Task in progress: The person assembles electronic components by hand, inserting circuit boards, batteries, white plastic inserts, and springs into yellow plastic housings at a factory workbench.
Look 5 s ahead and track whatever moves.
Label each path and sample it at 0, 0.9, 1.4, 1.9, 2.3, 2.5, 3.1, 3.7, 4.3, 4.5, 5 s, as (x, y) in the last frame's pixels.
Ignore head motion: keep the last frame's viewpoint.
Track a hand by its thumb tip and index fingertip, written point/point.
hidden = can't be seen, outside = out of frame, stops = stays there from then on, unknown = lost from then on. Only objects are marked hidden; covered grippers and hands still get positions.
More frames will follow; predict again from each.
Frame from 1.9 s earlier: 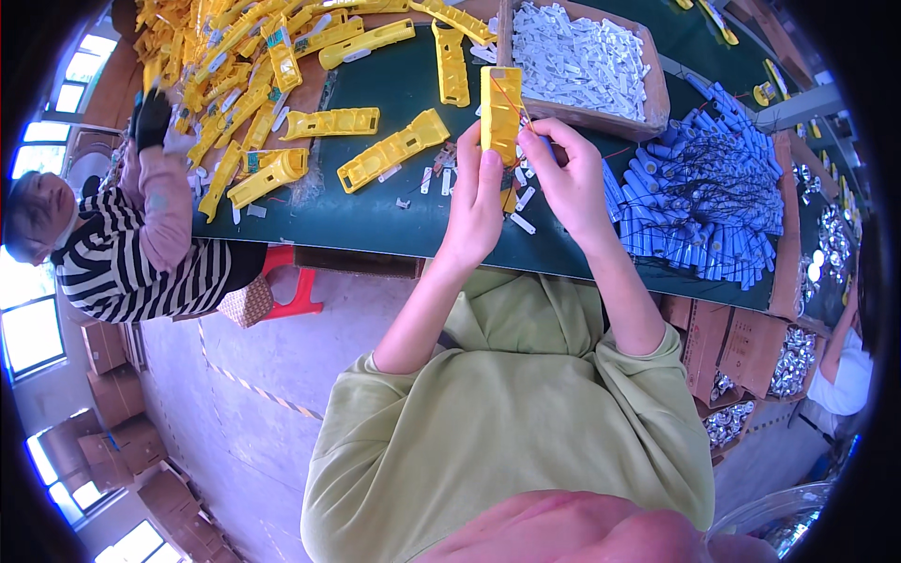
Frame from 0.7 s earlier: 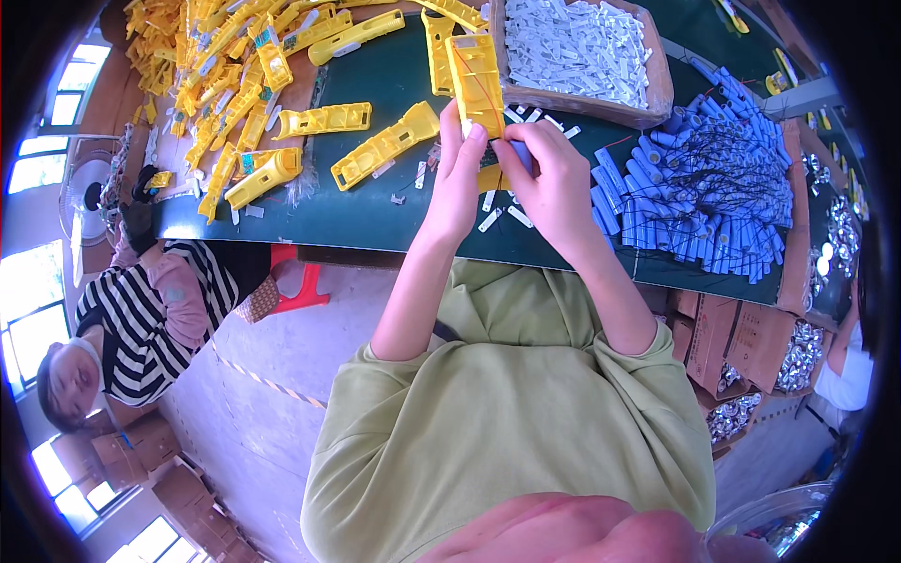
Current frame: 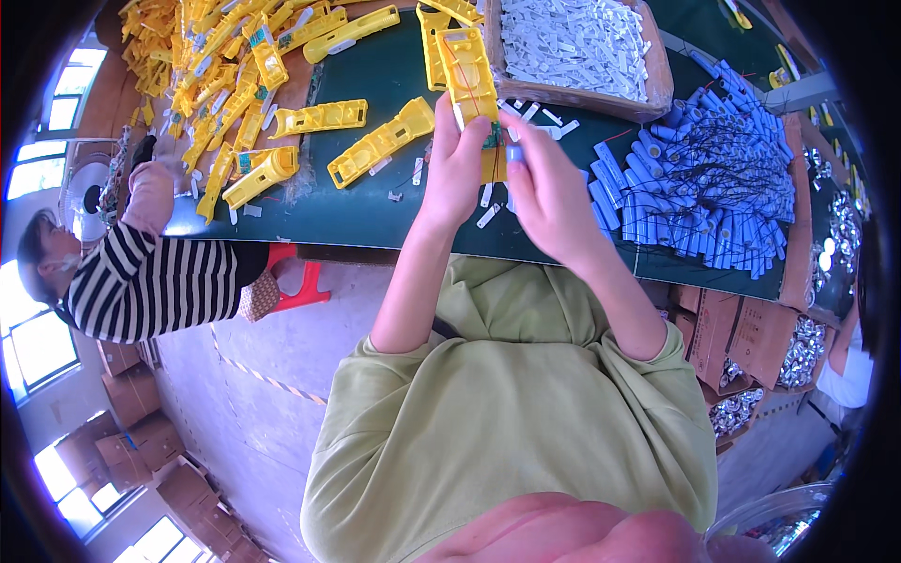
yellow plastic housing with circuit board: (473, 90) (499, 115) (505, 113) (472, 112) (486, 121) (515, 134) (551, 149) (567, 147) (550, 144) (555, 151) (566, 121)
blue battery with wires: (515, 155) (513, 124) (513, 122) (473, 101) (490, 116) (517, 139) (556, 163) (574, 162) (558, 143) (563, 145) (572, 110)
small white plastic insert: hidden hidden hidden hidden (589, 44) (599, 90) (631, 124) (610, 100) (563, 83) (566, 84) hidden
left hand: (482, 121)/(476, 90) (512, 152)/(497, 108) (517, 155)/(510, 116) (474, 143)/(477, 112) (485, 160)/(485, 119) (505, 187)/(505, 125) (545, 214)/(535, 145) (541, 205)/(543, 133) (540, 187)/(542, 131) (553, 190)/(555, 147) (561, 158)/(561, 114)
right hand: (504, 160)/(509, 124) (506, 85)/(515, 81) (503, 89)/(512, 51) (564, 45)/(561, 37) (594, 57)/(590, 47) (606, 103)/(607, 87) (622, 139)/(624, 96) (630, 104)/(639, 96) (571, 85)/(575, 78) (576, 82)/(557, 70) (568, 127)/(563, 63)

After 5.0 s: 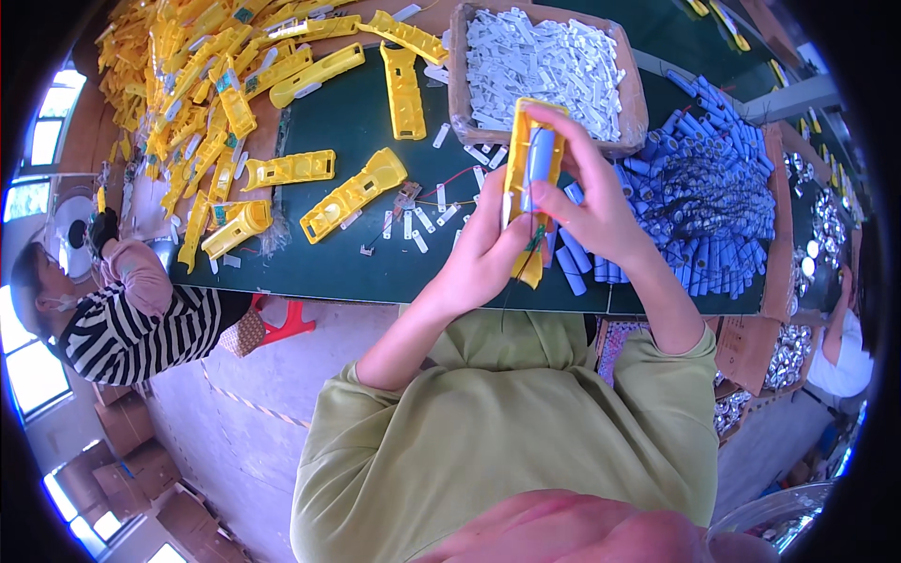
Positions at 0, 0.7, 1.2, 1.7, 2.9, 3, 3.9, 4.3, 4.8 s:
yellow plastic housing with circuit board: (534, 180) (690, 54) (678, 37) (700, 48) stops
blue battery with wires: (539, 169) (685, 41) hidden hidden hidden hidden hidden hidden hidden
yellow plastic housing with circuit board: (317, 75) (317, 75) (317, 75) (317, 75) (317, 75) (317, 75) (335, 16) outside (473, 7)
empty yellow plastic shell: (353, 194) (353, 194) (353, 194) (340, 211) hidden hidden hidden hidden hidden
empty yellow plastic shell: (404, 35) (404, 35) (386, 42) hidden hidden hidden hidden hidden hidden
left hand: (528, 219)/(529, 167) (426, 66)/(397, 35) (391, 49)/(376, 24) (146, 139)/(144, 134) (215, 105)/(198, 94) (182, 104)/(167, 100) (289, 36)/(286, 13) outside (418, 51)/(494, 58)
right hand: (534, 191)/(531, 119) (690, 26)/(693, 25) outside (386, 202)/(352, 180) (315, 37)/(320, 55) (325, 41)/(332, 52) outside (397, 101)/(379, 100) (710, 247)/(666, 148)

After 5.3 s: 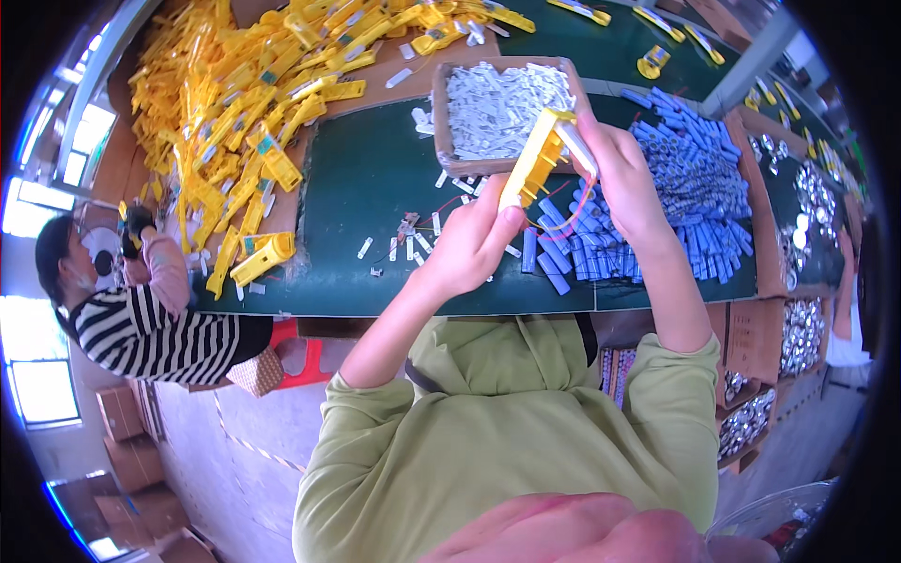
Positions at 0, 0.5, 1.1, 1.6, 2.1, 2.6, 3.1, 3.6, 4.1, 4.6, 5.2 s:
yellow plastic housing with circuit board: (535, 162) (554, 219) (544, 214) (537, 191) (498, 153) (502, 138) (510, 142) (524, 150) (507, 154) (503, 150) (448, 157)
blue battery with wires: hidden hidden hidden hidden hidden hidden (632, 66) (534, 136) (512, 145) (502, 138) (444, 142)
left hand: (513, 208)/(515, 183) (533, 246)/(539, 246) (500, 232)/(531, 219) (517, 222)/(516, 181) (484, 177)/(488, 151) (504, 164)/(501, 140) (512, 167)/(508, 141) (530, 196)/(515, 144) (513, 195)/(503, 153) (512, 192)/(501, 149) (453, 180)/(454, 157)
right hand: (579, 122)/(559, 155) (623, 150)/(555, 167) (574, 223)/(563, 166) (533, 217)/(546, 206) (509, 202)/(519, 207) (600, 128)/(602, 130) (639, 83)/(642, 77) (533, 149)/(532, 118) (516, 154)/(515, 123) (508, 145)/(506, 114) (554, 90)/(543, 74)

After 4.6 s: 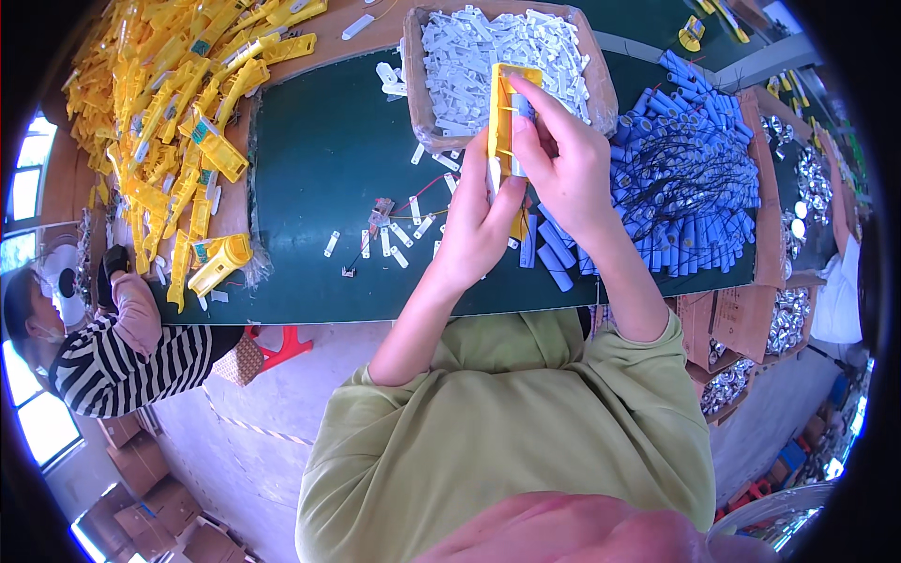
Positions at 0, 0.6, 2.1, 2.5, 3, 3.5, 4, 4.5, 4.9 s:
yellow plastic housing with circuit board: (510, 132) (434, 141) (503, 186) (507, 125) outside (639, 18) stops
blue battery with wires: (521, 129) (430, 125) (510, 174) (514, 119) outside (643, 11) stops
yellow plastic housing with circuit board: hidden hidden hidden hidden hidden hidden hidden (199, 95) (183, 77)
left hand: (517, 182)/(503, 124) (439, 168)/(438, 132) (496, 222)/(494, 170) (498, 165)/(489, 111) (235, 76)/(209, 82) (262, 40)/(253, 35) (244, 73)/(220, 73) (188, 88)/(216, 85) (145, 86)/(188, 50)
right hand: (516, 124)/(515, 83) (570, 48)/(555, 27) (521, 113)/(526, 100) (516, 123)/(500, 56) outside outside outside (415, 7)/outside (377, 15)/outside

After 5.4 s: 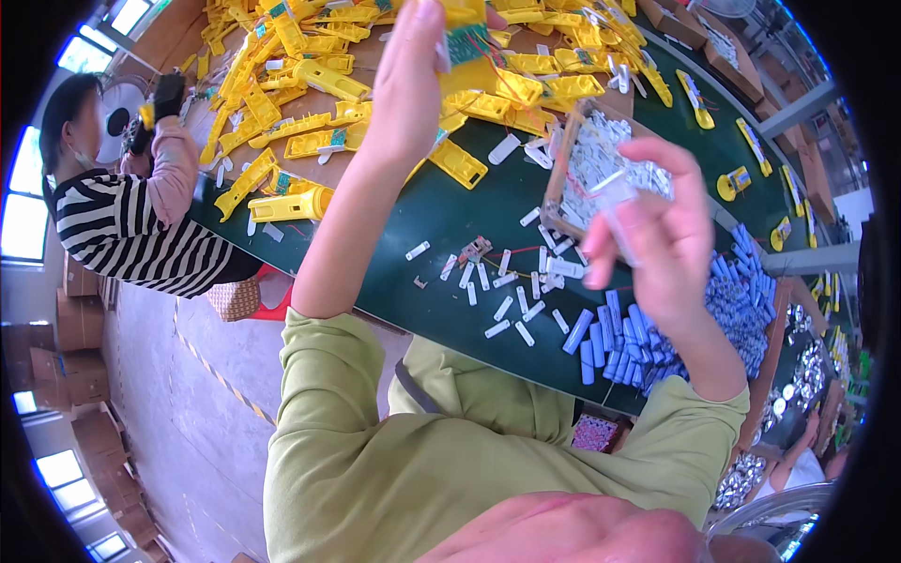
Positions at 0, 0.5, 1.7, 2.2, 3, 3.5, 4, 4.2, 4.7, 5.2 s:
yellow plastic housing with circuit board: (465, 28) (615, 180) (597, 269) (618, 273) (613, 304) (617, 239) (609, 251) (596, 239) (593, 235) (588, 234)
left hand: (431, 10)/(482, 4) (595, 225)/(608, 205) (577, 267)/(606, 271) (588, 278)/(613, 264) (597, 325)/(611, 285) (601, 257)/(612, 239) (599, 272)/(606, 242) (583, 251)/(595, 235) (591, 264)/(598, 233) (580, 263)/(589, 232)
right hand: (633, 217)/(599, 162) (693, 199)/(667, 215) (616, 347)/(642, 319) (602, 328)/(617, 325) (631, 313)/(631, 314) (602, 292)/(609, 303) (611, 276)/(611, 278) (598, 279)/(602, 288) (639, 296)/(639, 290) (674, 242)/(677, 232)

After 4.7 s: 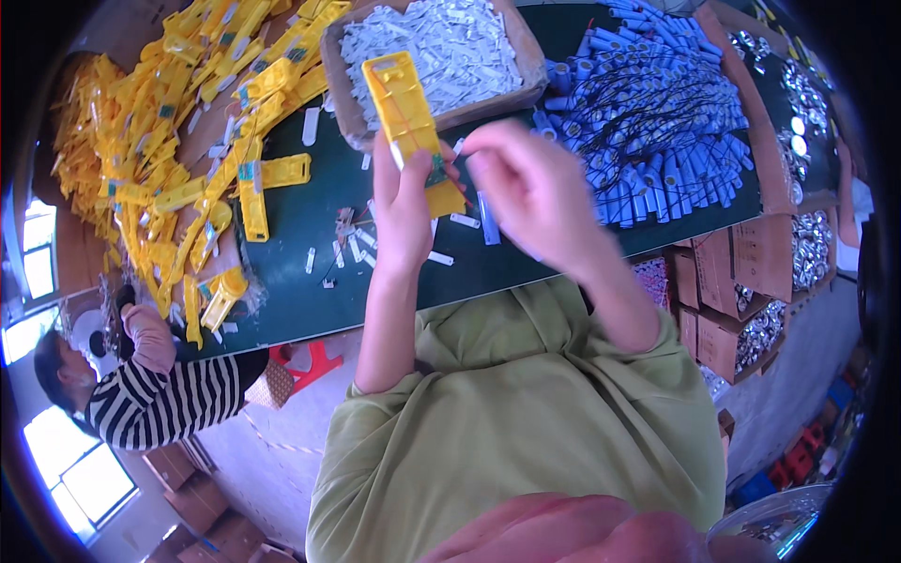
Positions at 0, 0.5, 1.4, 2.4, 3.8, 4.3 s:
yellow plastic housing with circuit board: (408, 127) (411, 128) (458, 146) (386, 155) (440, 194) (448, 184)
blue battery with wires: hidden hidden (474, 148) (386, 143) (453, 217) (460, 195)
small white plastic insert: hidden hidden hidden hidden (464, 158) (440, 141)
left hand: (427, 154)/(417, 120) (422, 161)/(415, 125) (479, 200)/(453, 136) (402, 185)/(397, 146) (444, 267)/(421, 192) (452, 246)/(436, 178)
right hand: (497, 142)/(490, 136) (548, 56)/(547, 45) (467, 138)/(469, 104) (489, 49)/(479, 37) (479, 160)/(474, 142) (466, 141)/(473, 138)

